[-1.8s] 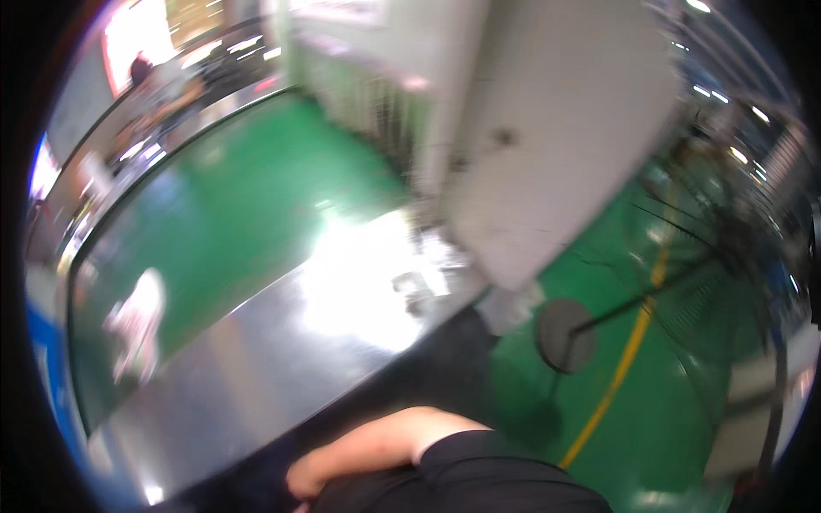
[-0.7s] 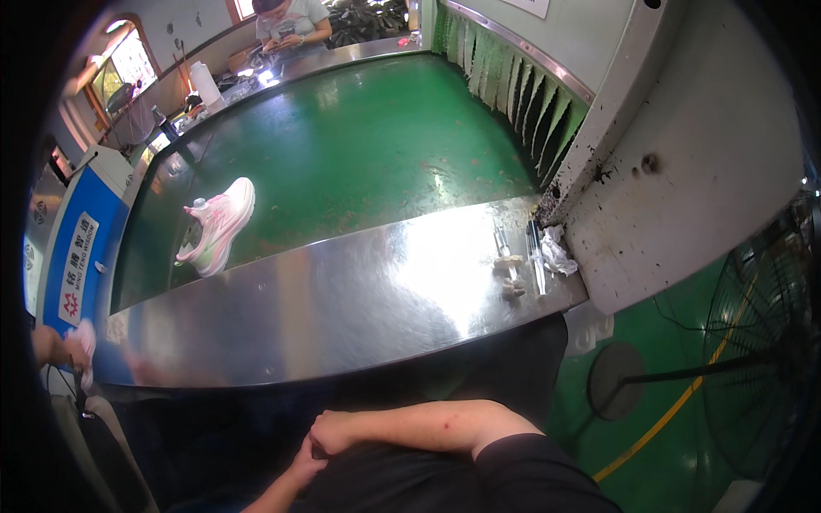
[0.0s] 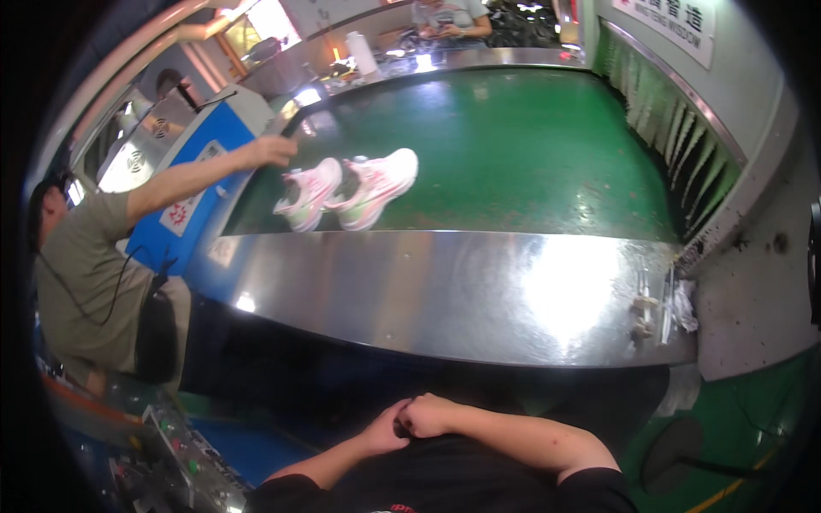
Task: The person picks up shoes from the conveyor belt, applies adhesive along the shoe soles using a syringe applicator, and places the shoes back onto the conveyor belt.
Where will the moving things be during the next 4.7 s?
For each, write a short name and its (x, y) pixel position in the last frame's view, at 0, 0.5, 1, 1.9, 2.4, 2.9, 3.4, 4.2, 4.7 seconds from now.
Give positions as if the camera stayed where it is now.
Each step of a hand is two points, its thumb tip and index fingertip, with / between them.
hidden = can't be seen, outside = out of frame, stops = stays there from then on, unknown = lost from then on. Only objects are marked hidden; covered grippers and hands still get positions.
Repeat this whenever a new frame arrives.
left hand: (406, 438)/(409, 401) (408, 434)/(400, 400) (414, 433)/(405, 397) (422, 430)/(427, 404) (413, 431)/(417, 419) (407, 430)/(405, 415) (396, 432)/(404, 411) (397, 431)/(405, 411) (381, 426)/(381, 412)
right hand: (407, 431)/(407, 428) (408, 431)/(403, 430) (438, 392)/(430, 381) (455, 374)/(457, 359) (442, 392)/(440, 385) (409, 427)/(407, 421) (398, 428)/(393, 420) (399, 428)/(397, 421) (410, 425)/(412, 418)

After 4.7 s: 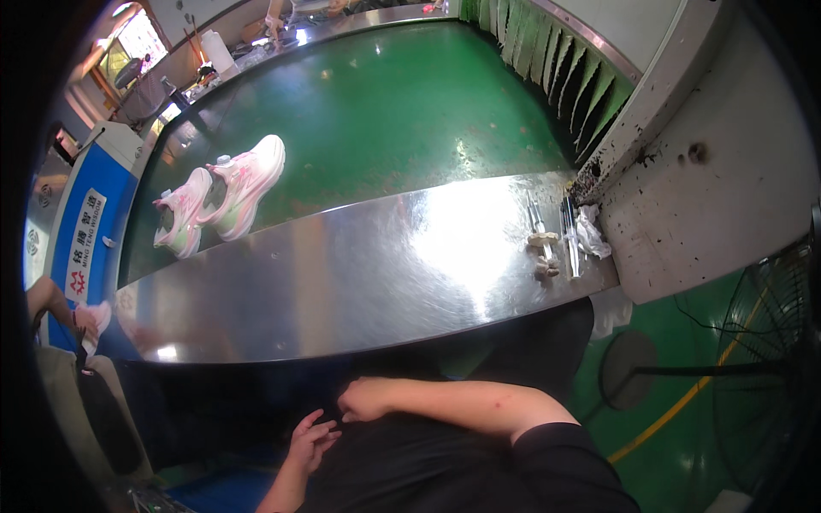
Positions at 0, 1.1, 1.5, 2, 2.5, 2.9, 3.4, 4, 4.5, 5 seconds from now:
syringe applicator with cloth-wrapped plunger: (540, 237) (540, 237) (540, 237) (540, 237) (540, 237) (540, 237) (533, 238) (513, 247) (515, 284) (513, 293)
left hand: (324, 428)/(321, 414) (525, 328)/(527, 319) (540, 314)/(540, 305) (524, 338)/(525, 328) (418, 408)/(441, 400) (201, 447)/(416, 503) (160, 401)/(414, 442) (135, 464)/(242, 511) (174, 260)/(194, 259) (193, 226)/(209, 234)
right hand: (348, 421)/(348, 413) (602, 335)/(593, 327) (604, 321)/(595, 313) (602, 324)/(601, 315) (576, 339)/(579, 320) (540, 292)/(544, 230) (526, 299)/(534, 239) (485, 307)/(521, 248) (500, 355)/(511, 287) (514, 361)/(509, 300)

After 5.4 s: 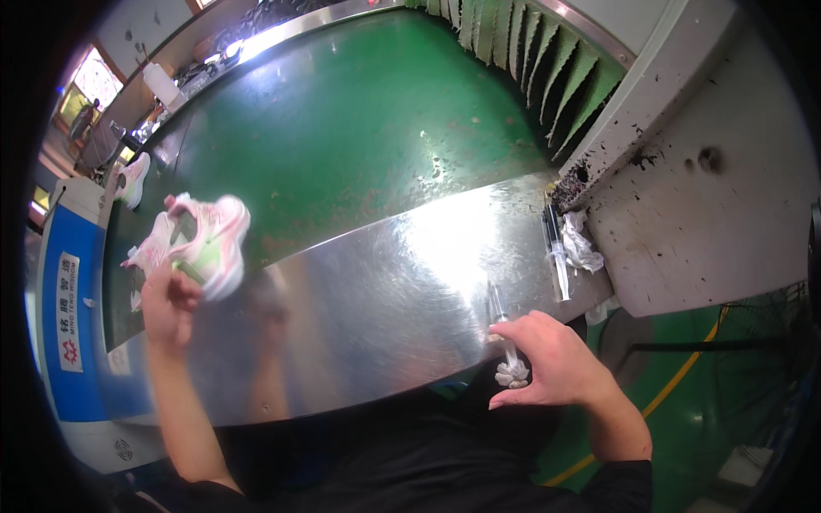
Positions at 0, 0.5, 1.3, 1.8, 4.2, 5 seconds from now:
pink and white sneaker: (209, 245) (335, 324) (319, 333) stops
syringe applicator with cloth-wrapped plunger: (504, 333) (503, 278) (494, 275) (488, 281) (493, 292) (510, 334)
left hand: (163, 263)/(174, 279) (360, 447)/(352, 451) outside outside outside (290, 254)/(289, 253)
right hand: (491, 399)/(499, 328) (466, 341)/(495, 275) (462, 344)/(492, 273) (462, 344)/(494, 274) (451, 338)/(489, 270) (505, 383)/(517, 305)

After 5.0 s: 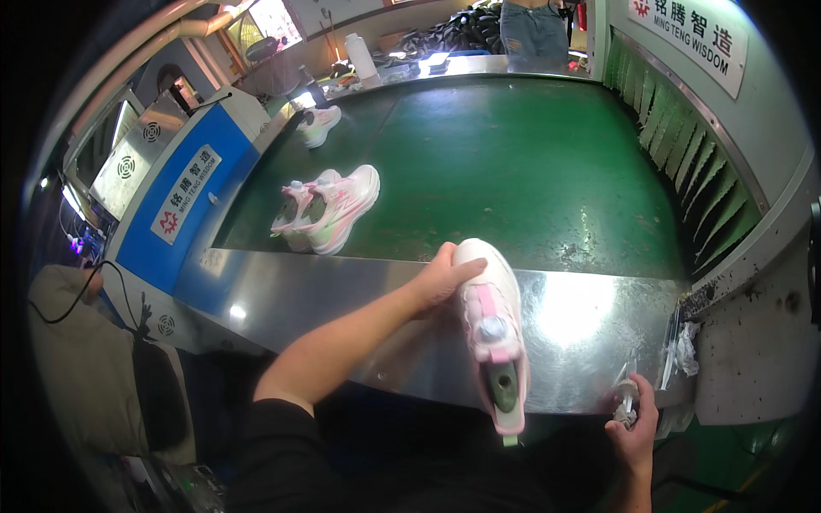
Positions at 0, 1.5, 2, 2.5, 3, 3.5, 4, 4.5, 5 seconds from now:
pink and white sneaker: (491, 331) (494, 373) (494, 371) (486, 362) (484, 362) (495, 374) (490, 373) (492, 364) (483, 353)
syringe applicator with cloth-wrapped plunger: (626, 392) (564, 369) (561, 368) (568, 371) (580, 374) (557, 371) (552, 372) (568, 383) (576, 385)
left hand: (480, 261)/(469, 260) (481, 369)/(501, 307) (480, 368)/(497, 305) (470, 353)/(489, 296) (468, 354)/(486, 295) (478, 375)/(497, 308) (477, 372)/(495, 308) (473, 362)/(493, 301) (462, 341)/(480, 287)
right hand: (607, 429)/(632, 376) (662, 438)/(580, 361) (658, 439)/(575, 362) (672, 434)/(576, 368) (680, 436)/(594, 373) (650, 445)/(571, 372) (640, 445)/(567, 377) (645, 452)/(579, 387) (653, 460)/(590, 393)

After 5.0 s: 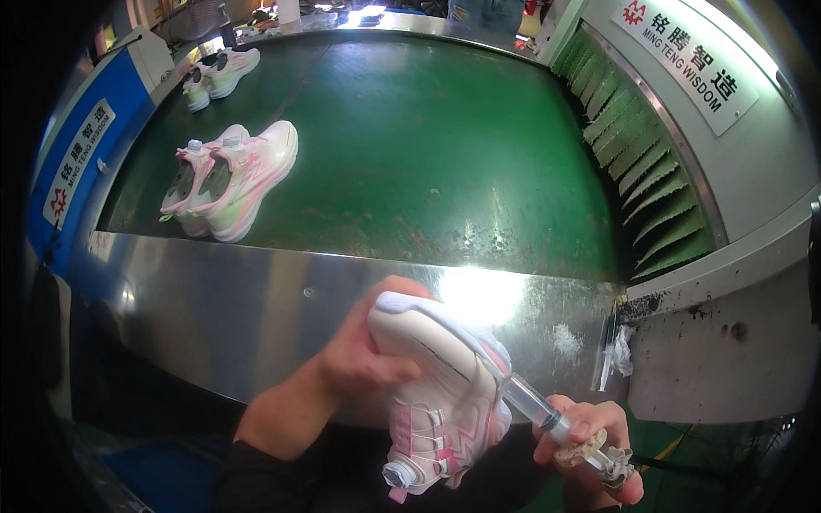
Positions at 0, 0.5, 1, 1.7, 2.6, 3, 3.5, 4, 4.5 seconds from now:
pink and white sneaker: (439, 389) (433, 379) (431, 365) (430, 361) (428, 361) (422, 364) (374, 369) (351, 377) (369, 407)
syringe applicator with cloth-wrapped plunger: (559, 427) (552, 424) (540, 426) (531, 456) (534, 471) (531, 472) (523, 458) (507, 453) (500, 461)
left hand: (413, 378)/(425, 300) (399, 343)/(415, 276) (391, 312)/(426, 280) (384, 280)/(427, 272) (384, 263)/(428, 261) (380, 262)/(419, 259) (312, 283)/(343, 292) (276, 361)/(289, 354) (313, 467)/(321, 421)
right hand: (645, 491)/(577, 436) (621, 492)/(567, 429) (602, 491)/(551, 432) outside/(539, 460) outside/(542, 478) outside/(538, 478) outside/(525, 461) outside/(503, 454) outside/(499, 466)

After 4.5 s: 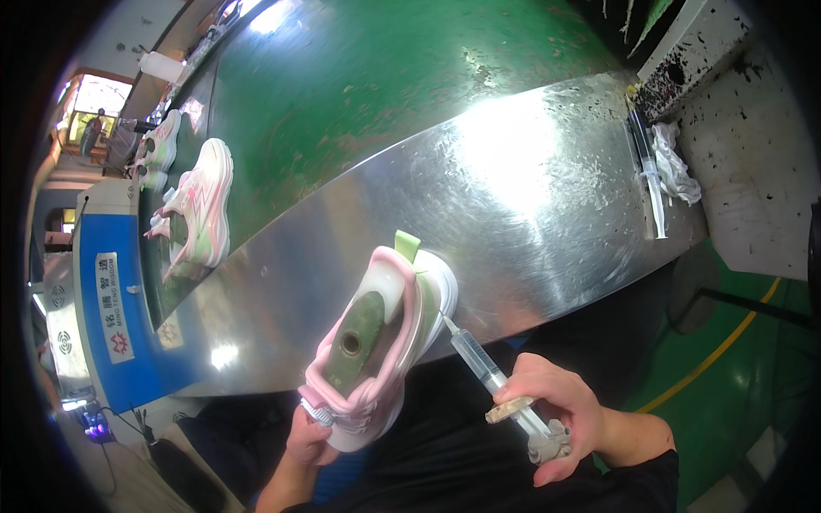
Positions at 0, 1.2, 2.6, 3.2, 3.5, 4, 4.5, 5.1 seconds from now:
pink and white sneaker: (378, 344) (399, 340) (445, 300) (433, 297) (431, 297) (420, 309) (409, 320) (331, 190)
syringe applicator with cloth-wrapped plunger: (502, 387) (596, 491) (589, 452) (576, 443) (573, 441) (571, 439) (590, 460) (602, 288)
left hand: (328, 427)/(342, 375) (475, 422)/(517, 379) (531, 361)/(585, 315) (525, 358)/(587, 314) (524, 358)/(584, 313) unknown
right hand: (524, 487)/(496, 398) outside/(589, 500) (548, 509)/(562, 480) (535, 482)/(544, 471) (537, 473)/(544, 466) (541, 469)/(545, 461) (542, 496)/(567, 485) (541, 383)/(595, 304)

